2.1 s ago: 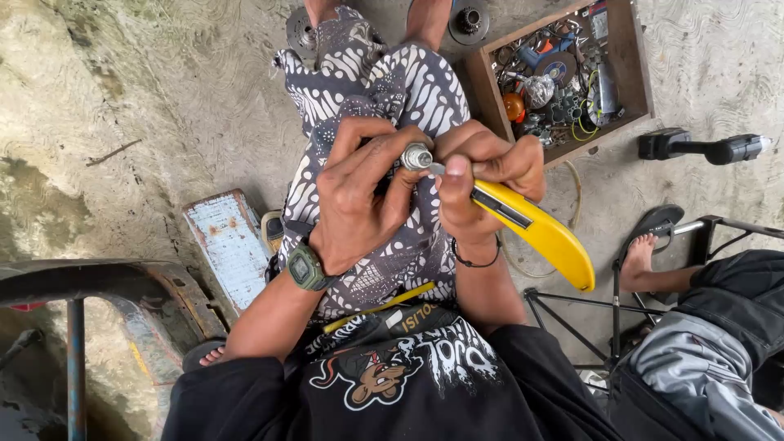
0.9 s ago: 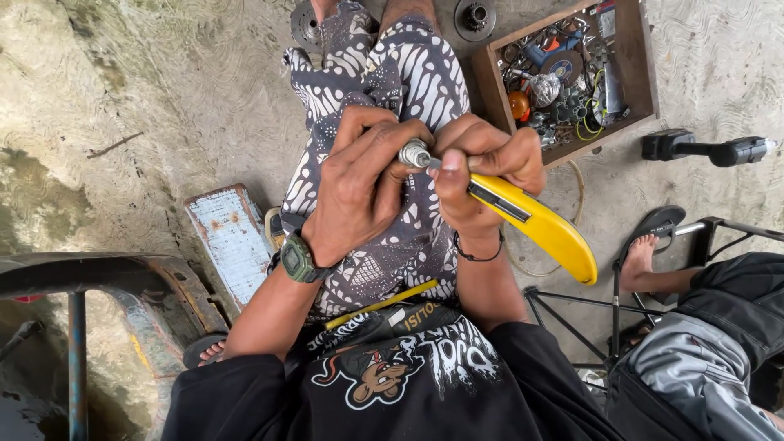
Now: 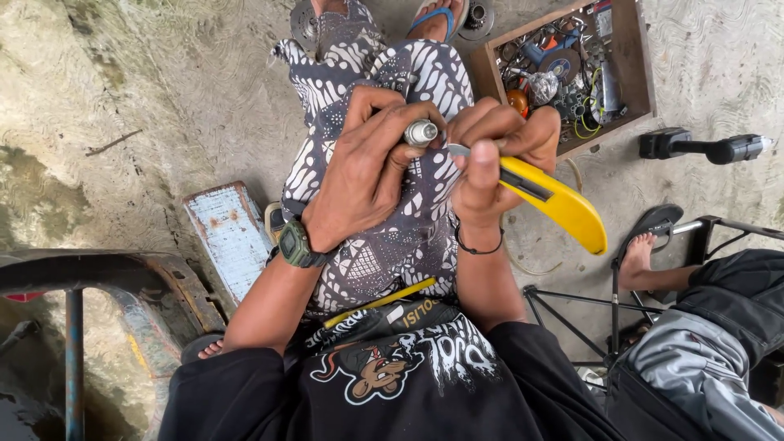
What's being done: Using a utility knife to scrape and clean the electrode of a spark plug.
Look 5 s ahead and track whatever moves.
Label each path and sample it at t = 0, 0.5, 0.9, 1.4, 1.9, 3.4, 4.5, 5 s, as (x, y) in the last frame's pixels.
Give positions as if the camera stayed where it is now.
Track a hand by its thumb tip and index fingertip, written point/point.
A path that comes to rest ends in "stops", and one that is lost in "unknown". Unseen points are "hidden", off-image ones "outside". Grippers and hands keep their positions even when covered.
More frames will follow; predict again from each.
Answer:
spark plug: (421, 132) (385, 138) (419, 180) (430, 191) (422, 158) (429, 135) (425, 147) (430, 159)
yellow and grey utility knife: (544, 194) (577, 277) (384, 296) (372, 305) (396, 299) stops
yellow-handled wire brush: (382, 301) (382, 301) (382, 301) (382, 301) (419, 302) (509, 120) (518, 139) (484, 178)
left hand: (419, 148)/(441, 115) (390, 159)/(406, 133) (425, 214)/(442, 166) (441, 213)/(452, 176) (432, 185)/(444, 145) (442, 150)/(429, 129) (440, 162)/(426, 149) (448, 163)/(440, 161)
right hand: (486, 138)/(503, 147) (488, 231)/(490, 242) (390, 293)/(401, 272) (395, 302)/(404, 280) (438, 301)/(442, 275) (517, 130)/(546, 93) (537, 140)/(568, 93) (483, 177)/(516, 145)

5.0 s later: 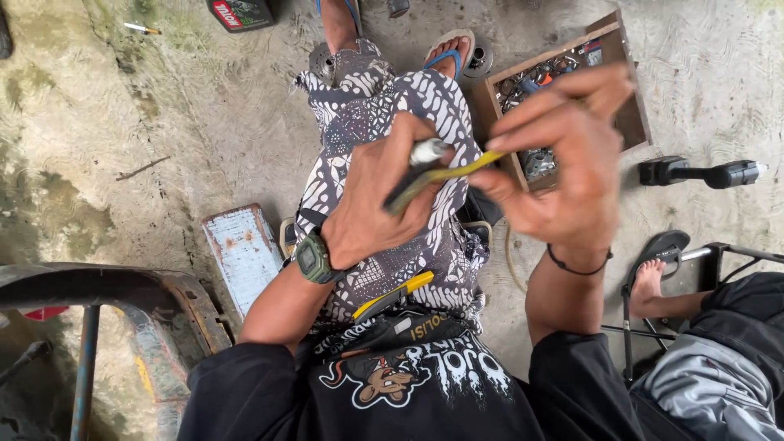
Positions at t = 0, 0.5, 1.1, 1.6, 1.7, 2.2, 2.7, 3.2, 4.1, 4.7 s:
spark plug: (425, 153) (416, 160) (431, 173) (423, 194) (424, 197) (438, 243) (388, 233) (363, 227) (376, 235) (369, 225)
yellow and grey utility knife: (393, 295) (393, 295) (393, 295) (393, 295) (393, 295) (393, 295) (410, 311) (398, 321) (393, 439) (393, 439)
yellow-handled wire brush: (472, 167) (561, 138) (582, 159) (554, 215) (497, 241) (379, 306) (407, 284) (366, 316) (489, 288) (396, 326)
left hand: (442, 157)/(434, 155) (441, 168)/(426, 163) (441, 189)/(438, 172) (442, 196)/(427, 185) (433, 201)/(431, 190) (444, 271)/(440, 235) (415, 245)/(390, 208) (397, 239)/(394, 196) (396, 258)/(408, 242) (382, 247)/(405, 236)
right hand: (473, 169)/(501, 142) (575, 144)/(601, 112) (573, 160)/(606, 135) (537, 209)/(562, 189) (464, 246)/(491, 221) (401, 282)/(410, 257) (406, 309)/(412, 280) (390, 328)/(395, 300) (497, 298)/(474, 265) (401, 319)/(391, 306)

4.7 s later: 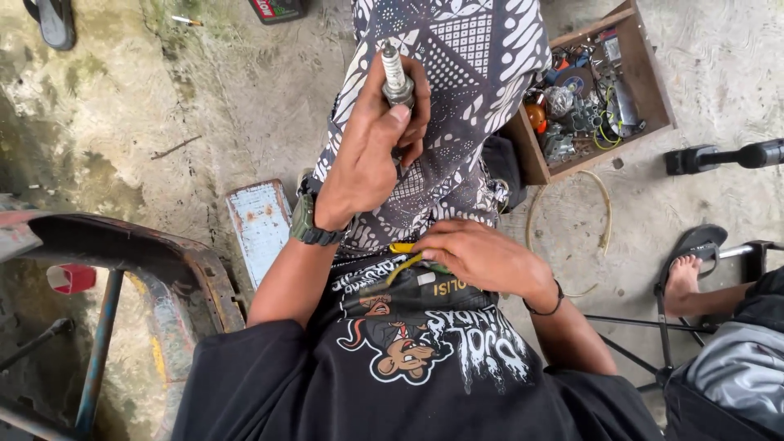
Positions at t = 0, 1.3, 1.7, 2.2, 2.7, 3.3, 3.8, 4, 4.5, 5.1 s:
spark plug: (396, 80) (418, 119) (441, 134) (425, 133) (449, 145) (454, 158) (446, 163) (445, 162) (450, 174) (450, 174)
yellow and grey utility knife: (404, 247) (605, 171) (600, 140) (601, 140) (603, 193) (560, 226) (540, 231) (551, 247) (532, 276) (531, 280)
yellow-handled wire brush: (416, 260) (448, 246) stops
left hand: (407, 103)/(430, 98) (435, 139)/(442, 133) (466, 158)/(465, 145) (449, 146)/(450, 156) (446, 162)/(468, 169) (450, 176)/(465, 179) (447, 176)/(475, 176) (448, 175)/(474, 176) (453, 187)/(465, 186) (455, 189)/(462, 187)
right hand: (422, 253)/(412, 249) (661, 180)/(598, 136) (620, 147)/(615, 110) (532, 143)/(509, 115) (549, 181)/(560, 149) (535, 223)/(534, 188) (488, 228)/(510, 186) (494, 213)/(528, 191) (476, 223)/(509, 219) (474, 225)/(503, 221)

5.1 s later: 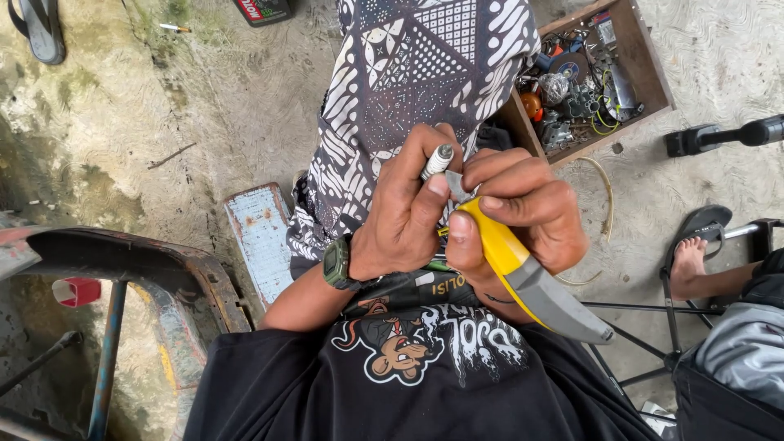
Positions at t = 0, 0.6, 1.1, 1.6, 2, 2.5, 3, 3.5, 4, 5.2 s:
spark plug: (436, 163) (429, 157) (435, 148) (473, 166) (520, 183) (525, 201) (516, 203) (507, 208) (508, 206) (500, 175)
yellow and grey utility knife: (521, 267) (573, 244) (547, 237) (585, 277) (623, 299) (602, 316) (596, 315) (590, 317) (592, 315) (620, 267)
left hand: (440, 177)/(450, 176) (435, 172)/(452, 168) (435, 162)/(450, 166) (466, 180)/(495, 183) (523, 196)/(521, 202) (527, 215)/(530, 216) (520, 218)/(524, 212) (509, 221)/(514, 215) (508, 222)/(514, 215) (503, 192)/(512, 193)
right hand: (462, 214)/(492, 209) (552, 233)/(544, 185) (495, 194)/(514, 189) (552, 227)/(564, 226) (581, 244)/(608, 234) (547, 246)/(576, 251) (536, 245)/(566, 250) (534, 247)/(565, 255) (536, 245)/(564, 253) (584, 218)/(591, 214)

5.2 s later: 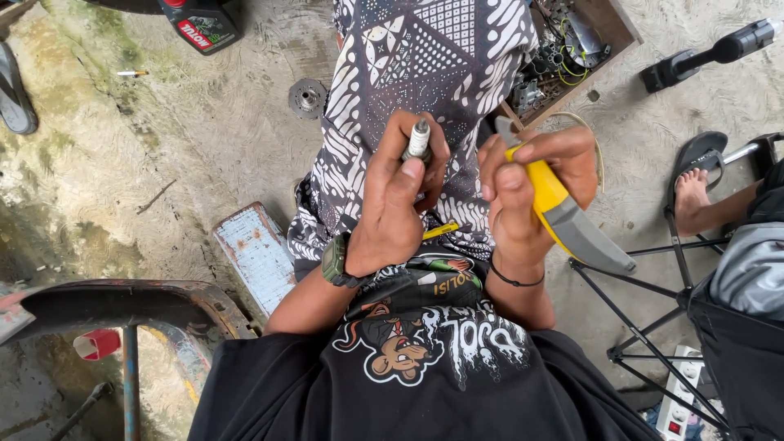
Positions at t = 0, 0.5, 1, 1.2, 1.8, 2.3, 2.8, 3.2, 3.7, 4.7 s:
spark plug: (418, 141) (403, 97) (415, 109) (427, 126) (442, 158) (445, 160) (450, 165) stops
yellow and grey utility knife: (559, 208) (522, 164) (521, 181) (525, 208) (550, 248) (548, 252) (553, 259) (555, 263) (555, 266) (550, 268)
left hand: (417, 157)/(440, 158) (407, 119)/(421, 75) (446, 141)/(395, 54) (455, 156)/(407, 80) (465, 183)/(428, 119) (464, 186)/(429, 122) (470, 186)/(437, 124) (468, 187)/(438, 123) (473, 192)/(439, 128) (469, 193)/(438, 133)
right hand: (510, 166)/(524, 162) (476, 138)/(481, 96) (471, 165)/(478, 123) (465, 151)/(494, 140) (483, 186)/(508, 181) (482, 188)/(507, 187) (485, 194)/(512, 193) (485, 199)/(512, 197) (488, 199)/(513, 195) (485, 204)/(510, 203)

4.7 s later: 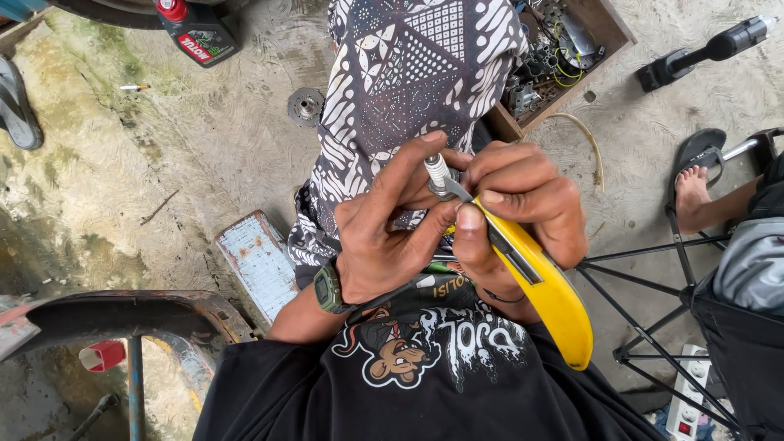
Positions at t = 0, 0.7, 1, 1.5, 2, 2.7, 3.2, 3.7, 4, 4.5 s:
spark plug: (439, 175) (440, 175) (442, 174) (437, 173) (438, 172) (441, 171) (442, 171) (432, 162) (427, 163) (423, 163)
yellow and grey utility knife: (537, 269) (536, 272) (538, 274) (537, 262) (539, 260) (545, 259) (545, 263) (527, 257) (521, 254) (515, 255)
left hand: (459, 197)/(426, 140) (455, 191)/(429, 140) (451, 192)/(433, 139) (447, 193)/(430, 136) (447, 192)/(435, 134) (447, 192)/(435, 139) (449, 199)/(442, 133) (430, 185)/(435, 111) (429, 189)/(451, 133) (422, 183)/(449, 140)
right hand: (472, 208)/(496, 206) (468, 209)/(492, 208) (471, 210)/(492, 207) (471, 199)/(496, 198) (472, 197)/(497, 196) (479, 195)/(501, 195) (477, 200)/(499, 196) (461, 192)/(484, 191) (454, 195)/(478, 194) (447, 197)/(470, 196)

